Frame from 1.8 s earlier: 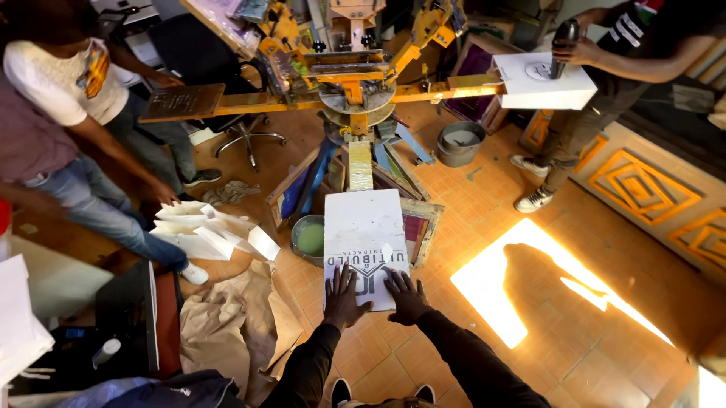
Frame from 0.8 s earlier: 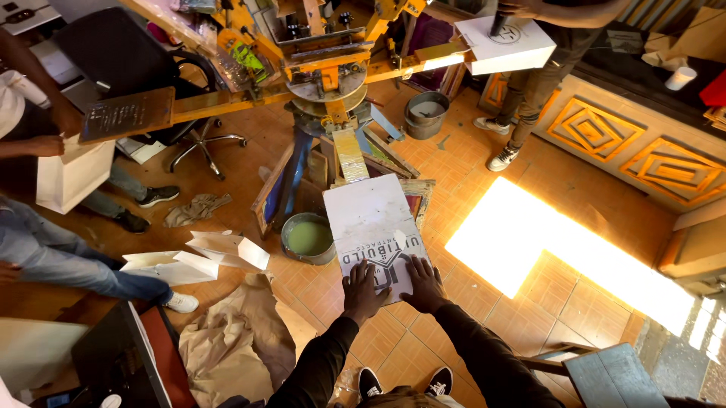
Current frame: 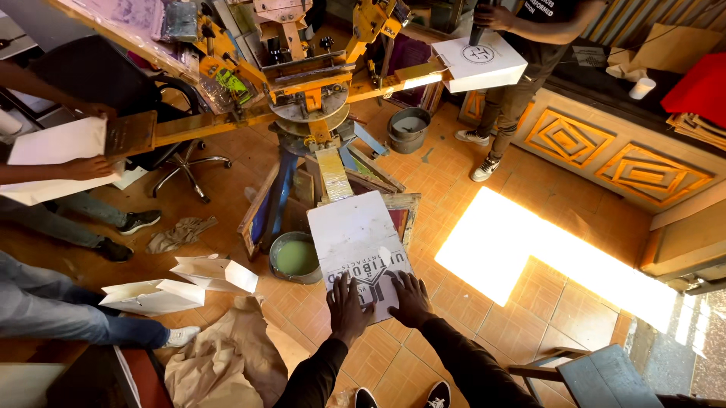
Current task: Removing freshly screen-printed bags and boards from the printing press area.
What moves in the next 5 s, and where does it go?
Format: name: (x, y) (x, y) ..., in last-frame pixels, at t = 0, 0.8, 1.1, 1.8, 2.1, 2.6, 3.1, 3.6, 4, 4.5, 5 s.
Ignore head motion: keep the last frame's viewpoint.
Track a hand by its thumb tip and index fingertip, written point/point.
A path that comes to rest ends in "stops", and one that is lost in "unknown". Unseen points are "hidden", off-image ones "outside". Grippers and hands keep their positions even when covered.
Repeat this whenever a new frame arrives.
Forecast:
white board with Ultibuild logo: (360, 254) (346, 262) (350, 263) (342, 268) (332, 273) (279, 293) (194, 276) (194, 276) (194, 276) hidden hidden
white paper bag with scales logo and 13th Edition text: (480, 60) (480, 60) (480, 60) (480, 60) (480, 60) (480, 60) (480, 60) (480, 60) (424, 236) (367, 271) (345, 286)
left hand: (373, 302)/(354, 277) (362, 308)/(339, 282) (361, 308)/(336, 282) (361, 309)/(335, 282) (354, 311)/(328, 283) (319, 295)/(289, 275) (339, 285)/(315, 270) (421, 263)/(403, 255) (418, 282)/(394, 279) (346, 277)/(318, 286) (301, 290)/(300, 296)
right hand: (387, 310)/(392, 275) (387, 307)/(394, 275) (389, 310)/(397, 277) (387, 309)/(395, 276) (383, 313)/(389, 278) (372, 297)/(374, 276) (552, 36)/(550, 34) (504, 130)/(491, 121) (456, 225)/(466, 217) (381, 222)/(380, 206) (331, 231)/(332, 221)

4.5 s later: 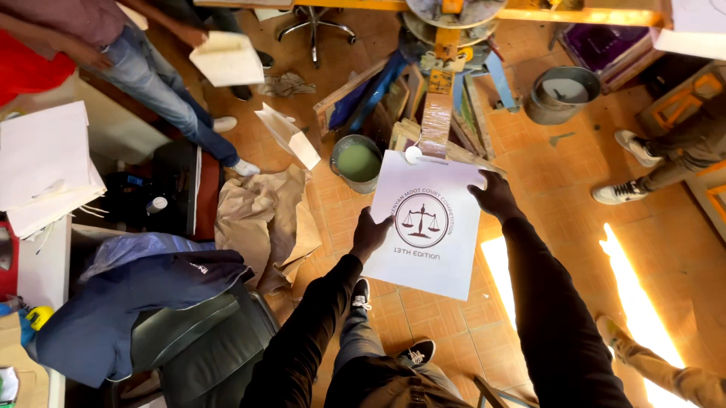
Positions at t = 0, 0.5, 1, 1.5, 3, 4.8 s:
white paper bag with scales logo and 13th Edition text: (422, 223) (364, 196) (363, 180) (374, 183) outside hidden
left hand: (396, 217)/(369, 208) (354, 201)/(351, 206) (359, 204)/(359, 210) (370, 201)/(370, 197) (521, 251)/(533, 254) (385, 225)/(370, 241)
right hand: (467, 186)/(479, 170) (412, 165)/(420, 156) (414, 151)/(416, 150) (469, 179)/(474, 189) outside/(695, 336) (510, 242)/(500, 246)

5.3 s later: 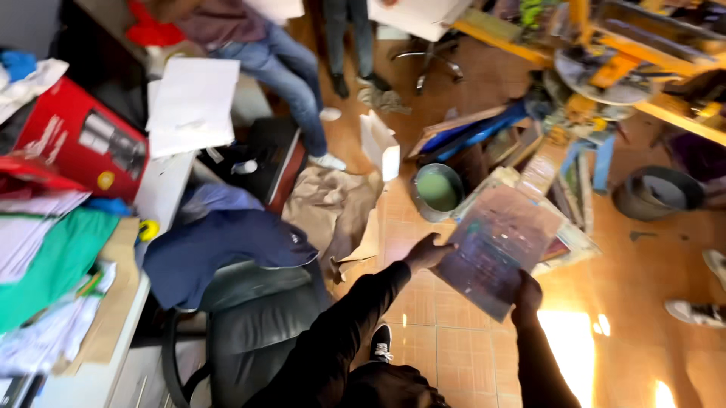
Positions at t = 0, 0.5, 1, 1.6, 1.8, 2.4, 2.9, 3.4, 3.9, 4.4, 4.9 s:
ink-stained brown board: (497, 249) (488, 232) (521, 218) (534, 214) (533, 210) (547, 197) (508, 173) (448, 87) (448, 87) (448, 87) hidden
white paper bag with scales logo: outside outside outside outside outside outside outside outside outside (566, 278) (498, 251)
left hand: (459, 246)/(440, 236) (464, 251)/(453, 223) (475, 264)/(469, 226) (474, 262)/(467, 226) (472, 260)/(466, 224) (466, 253)/(461, 220) (441, 228)/(438, 196) (442, 230)/(432, 204) (455, 257)/(443, 238) (518, 278)/(500, 279) (460, 256)/(441, 250)
right hand: (520, 269)/(514, 273) (493, 269)/(513, 260) (471, 279)/(500, 261) (467, 279)/(496, 260) (465, 277)/(495, 259) (458, 272)/(488, 255) (439, 273)/(457, 248) (460, 274)/(475, 261) (596, 332)/(606, 332) (637, 348)/(652, 350) (556, 317)/(549, 310)

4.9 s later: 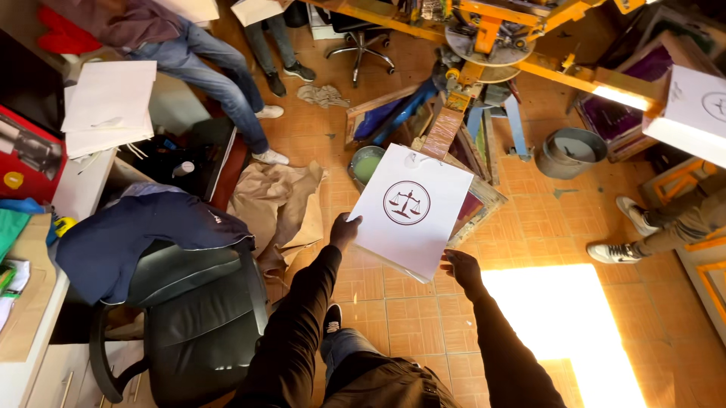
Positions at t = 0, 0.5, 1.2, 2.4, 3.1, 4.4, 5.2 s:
white paper bag with scales logo: (408, 209) (339, 146) (299, 81) (293, 56) (269, 101) (342, 196) (299, 167)
left hand: (367, 214)/(354, 213) (361, 185)/(356, 185) (363, 179)/(358, 175) (351, 199)/(350, 174) (340, 228)/(338, 197) (353, 240)/(347, 215) (333, 228)/(333, 198)
right hand: (448, 252)/(446, 249) (426, 220)/(430, 225) (415, 205)/(431, 210) (391, 213)/(415, 205) (366, 245)/(397, 237) (414, 309)/(441, 305) (359, 269)/(386, 255)

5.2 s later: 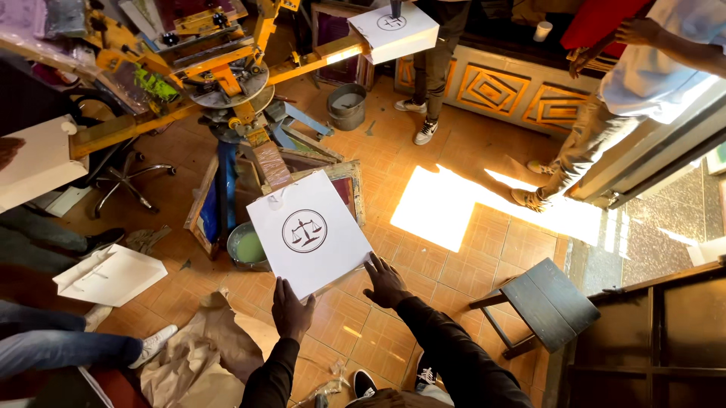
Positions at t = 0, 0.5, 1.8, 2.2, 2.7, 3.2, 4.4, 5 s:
white paper bag with scales logo: (307, 233) (319, 239) (334, 219) (391, 187) (415, 166) (372, 173) (394, 154) (449, 99)
left hand: (312, 294)/(283, 279) (315, 295)/(285, 281) (331, 299)/(295, 289) (343, 287)/(307, 289) (349, 284)/(317, 289) (344, 290)/(313, 292) (335, 268)/(310, 272) (393, 232)/(368, 227)
right hand: (363, 292)/(364, 261) (374, 295)/(374, 266) (389, 283)/(388, 256) (398, 259)/(391, 236) (408, 257)/(402, 240) (401, 261)/(396, 245) (458, 257)/(464, 247) (464, 230)/(467, 215)

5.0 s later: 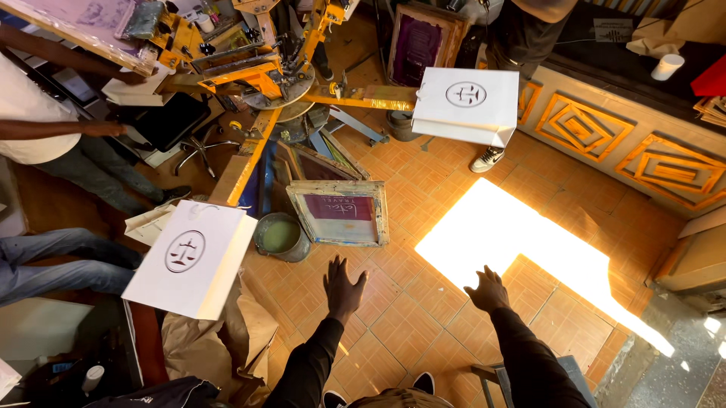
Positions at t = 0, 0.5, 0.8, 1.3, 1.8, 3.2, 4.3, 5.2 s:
white paper bag with scales logo: (466, 102) (466, 102) (421, 182) (356, 229) (303, 251) (302, 254) (299, 255) (287, 252)
left hand: (368, 273)/(346, 259) (390, 261)/(366, 247) (379, 260)/(354, 249) (337, 255)/(318, 242) (282, 248)/(277, 231) (262, 258)/(252, 250) (268, 297)/(260, 292) (264, 296)/(257, 278)
right hand: (462, 288)/(476, 272) (442, 244)/(453, 223) (423, 243)/(435, 222) (380, 244)/(394, 228) (329, 236)/(337, 219) (337, 249)/(348, 244) (334, 288)/(349, 278) (304, 288)/(324, 268)

